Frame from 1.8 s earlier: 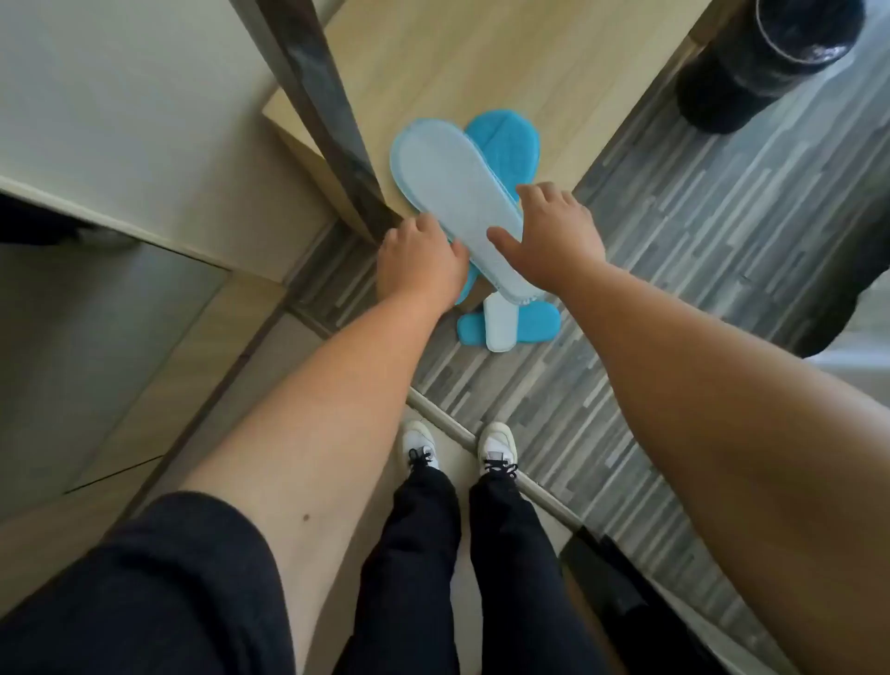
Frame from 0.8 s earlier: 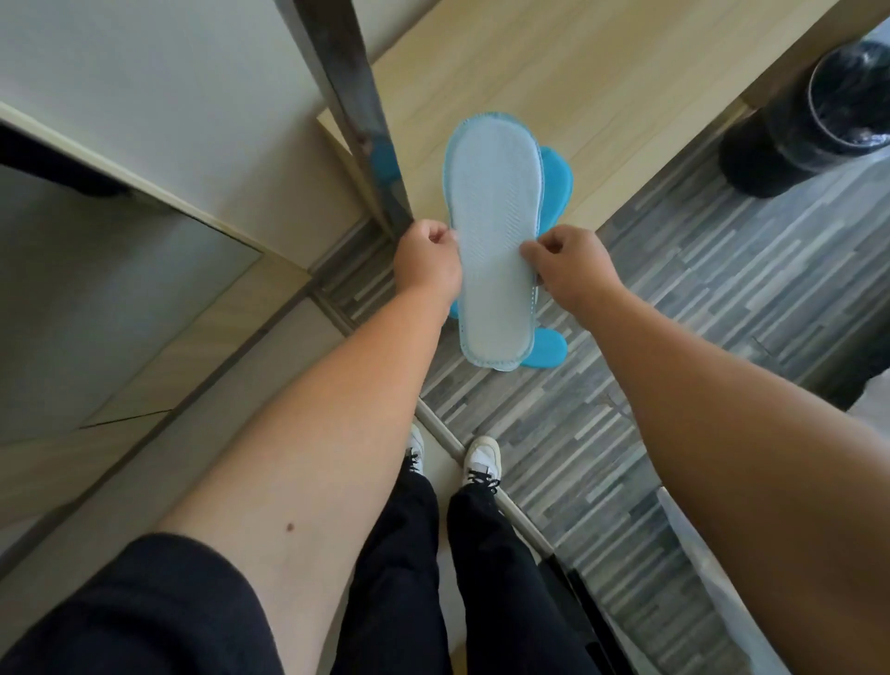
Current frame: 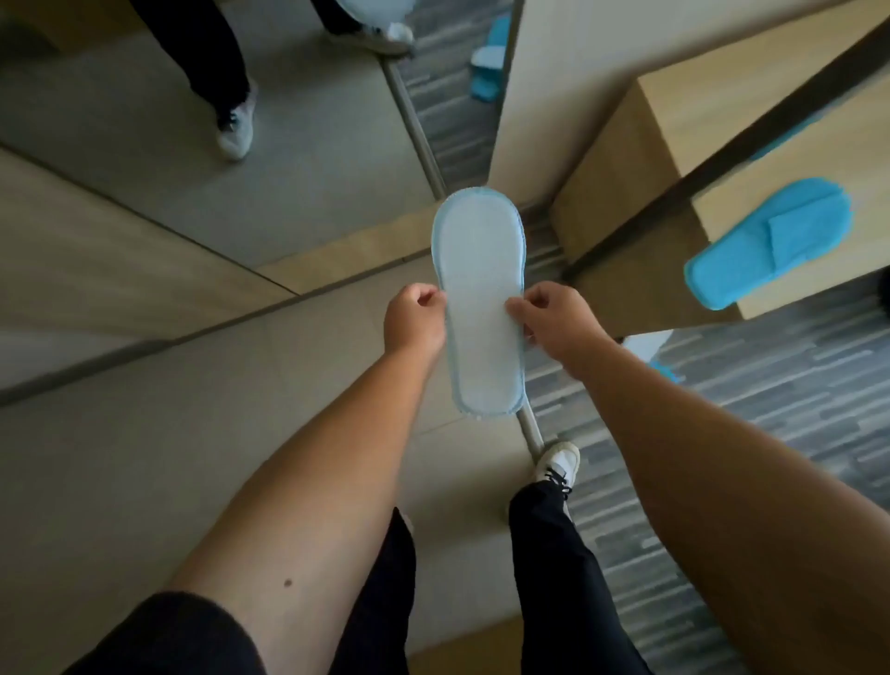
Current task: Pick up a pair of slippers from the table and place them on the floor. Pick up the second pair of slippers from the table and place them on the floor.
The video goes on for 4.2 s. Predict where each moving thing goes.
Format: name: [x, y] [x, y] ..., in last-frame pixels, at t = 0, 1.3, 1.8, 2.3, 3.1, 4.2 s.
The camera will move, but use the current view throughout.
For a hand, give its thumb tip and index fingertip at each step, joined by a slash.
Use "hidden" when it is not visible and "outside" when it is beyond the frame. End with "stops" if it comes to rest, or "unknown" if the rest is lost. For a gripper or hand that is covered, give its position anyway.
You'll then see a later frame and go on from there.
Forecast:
blue slipper with white sole: [481, 301] [384, 334] [377, 330] stops
left hand: [443, 294]/[446, 298] [362, 323]/[367, 334] [354, 319]/[352, 324] [353, 318]/[352, 323] [356, 331]/[344, 301] [577, 353]/[584, 308]
right hand: [508, 300]/[515, 312] [395, 321]/[398, 324] [386, 314]/[388, 317] [387, 313]/[393, 312] [371, 328]/[380, 294] [589, 371]/[627, 341]

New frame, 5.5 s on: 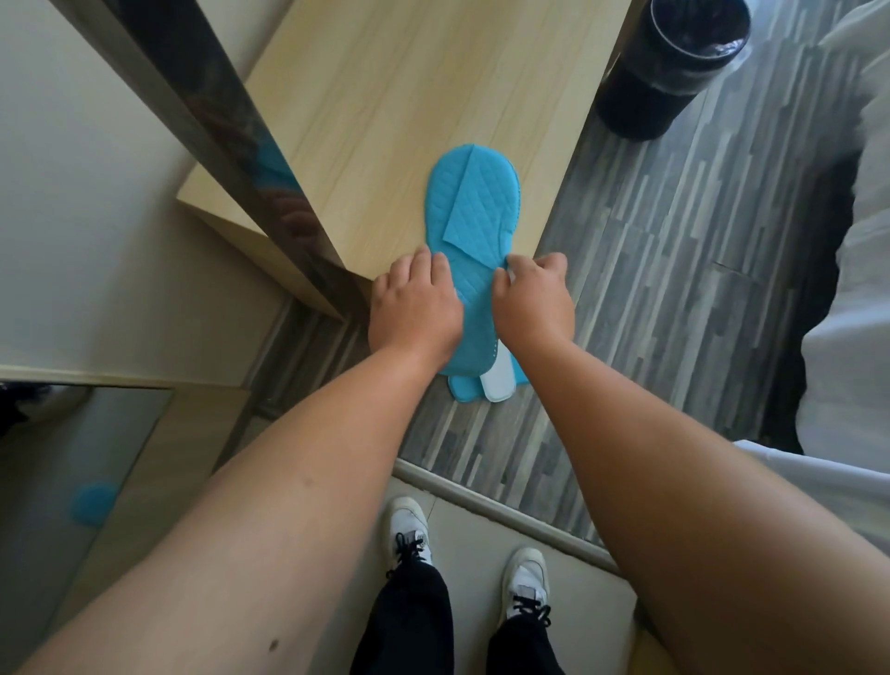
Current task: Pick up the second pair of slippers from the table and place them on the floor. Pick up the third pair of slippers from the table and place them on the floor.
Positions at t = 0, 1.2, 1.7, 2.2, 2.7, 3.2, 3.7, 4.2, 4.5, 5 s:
blue slipper with white sole: [471, 259] [271, 581] [279, 522] [274, 515] [277, 513] [279, 508] [269, 506] stops
left hand: [446, 287]/[431, 248] [253, 597]/[266, 602] [269, 543]/[276, 544] [258, 535]/[264, 537] [259, 537]/[263, 538] [261, 533]/[265, 534] [255, 551]/[230, 542] [252, 580]/[209, 549] [312, 559]/[280, 517] [484, 464]/[462, 419]
right hand: [504, 265]/[507, 267] [293, 543]/[311, 550] [283, 499]/[292, 498] [277, 497]/[288, 494] [277, 497]/[287, 494] [280, 491]/[291, 488] [264, 527]/[248, 496] [271, 562]/[251, 508] [333, 548]/[329, 488] [496, 455]/[504, 406]

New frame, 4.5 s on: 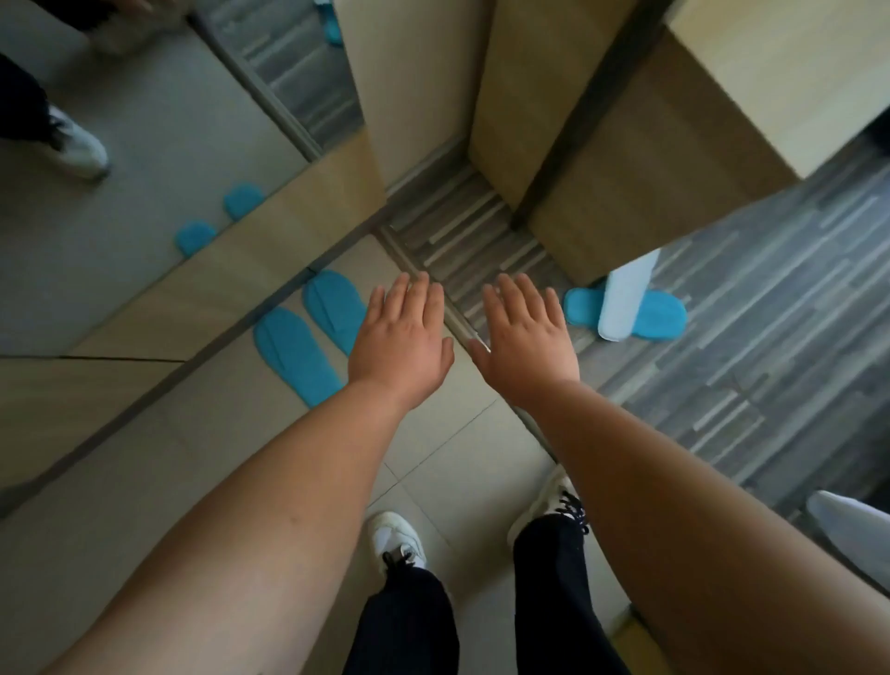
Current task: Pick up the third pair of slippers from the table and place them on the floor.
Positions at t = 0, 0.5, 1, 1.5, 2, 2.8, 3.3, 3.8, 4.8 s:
blue slipper with white sole: [627, 292] [627, 292] [627, 292] [628, 273] [666, 292] [593, 365] [414, 391] [213, 472] [144, 536]
left hand: [450, 330]/[433, 276] [649, 341]/[643, 288] [679, 325]/[670, 288] [614, 290]/[598, 290] [646, 294]/[633, 300] [552, 373]/[545, 387] [366, 407]/[372, 420] [175, 505]/[187, 518] [113, 548]/[140, 546]
right hand: [468, 334]/[488, 279] [657, 344]/[685, 303] [691, 324]/[715, 302] [640, 294]/[650, 292] [687, 308]/[685, 312] [614, 385]/[615, 399] [443, 399]/[455, 406] [240, 470]/[255, 471] [141, 523]/[152, 501]

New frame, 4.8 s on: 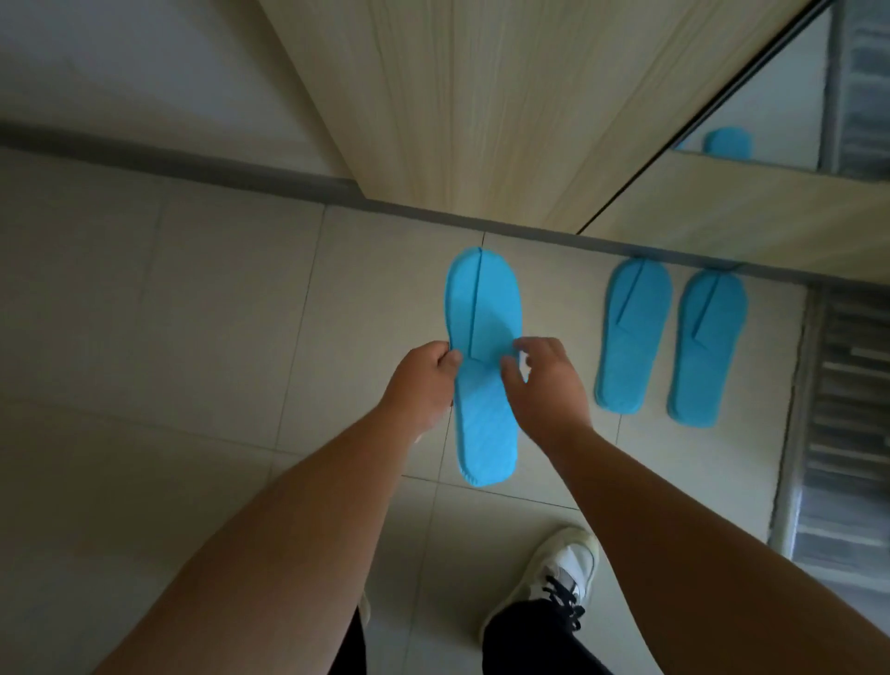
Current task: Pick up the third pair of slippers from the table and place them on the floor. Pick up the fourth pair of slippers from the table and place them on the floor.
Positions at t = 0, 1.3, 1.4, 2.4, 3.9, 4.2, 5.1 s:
blue slipper with white sole: [484, 366] [454, 306] [454, 306] [461, 296] stops
left hand: [459, 351]/[465, 369] [433, 288]/[424, 296] [433, 287]/[424, 296] [453, 313]/[442, 288] outside outside outside
right hand: [504, 356]/[511, 342] [478, 298]/[486, 291] [478, 297]/[485, 292] [496, 310]/[520, 284] outside outside outside

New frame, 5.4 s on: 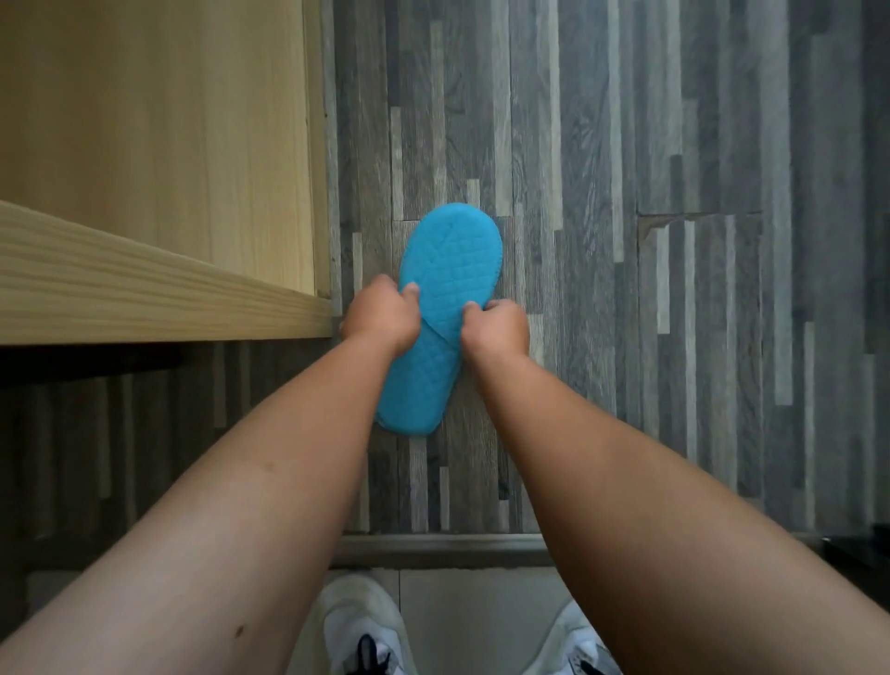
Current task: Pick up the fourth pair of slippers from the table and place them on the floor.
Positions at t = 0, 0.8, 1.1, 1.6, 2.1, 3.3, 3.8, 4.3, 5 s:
blue slipper with white sole: [438, 317] [454, 524] outside outside outside outside outside outside outside
left hand: [411, 280]/[396, 298] [353, 502]/[362, 518] outside outside outside outside outside outside outside
right hand: [466, 301]/[468, 316] [498, 448]/[515, 427] outside/[401, 612] outside outside outside outside outside outside

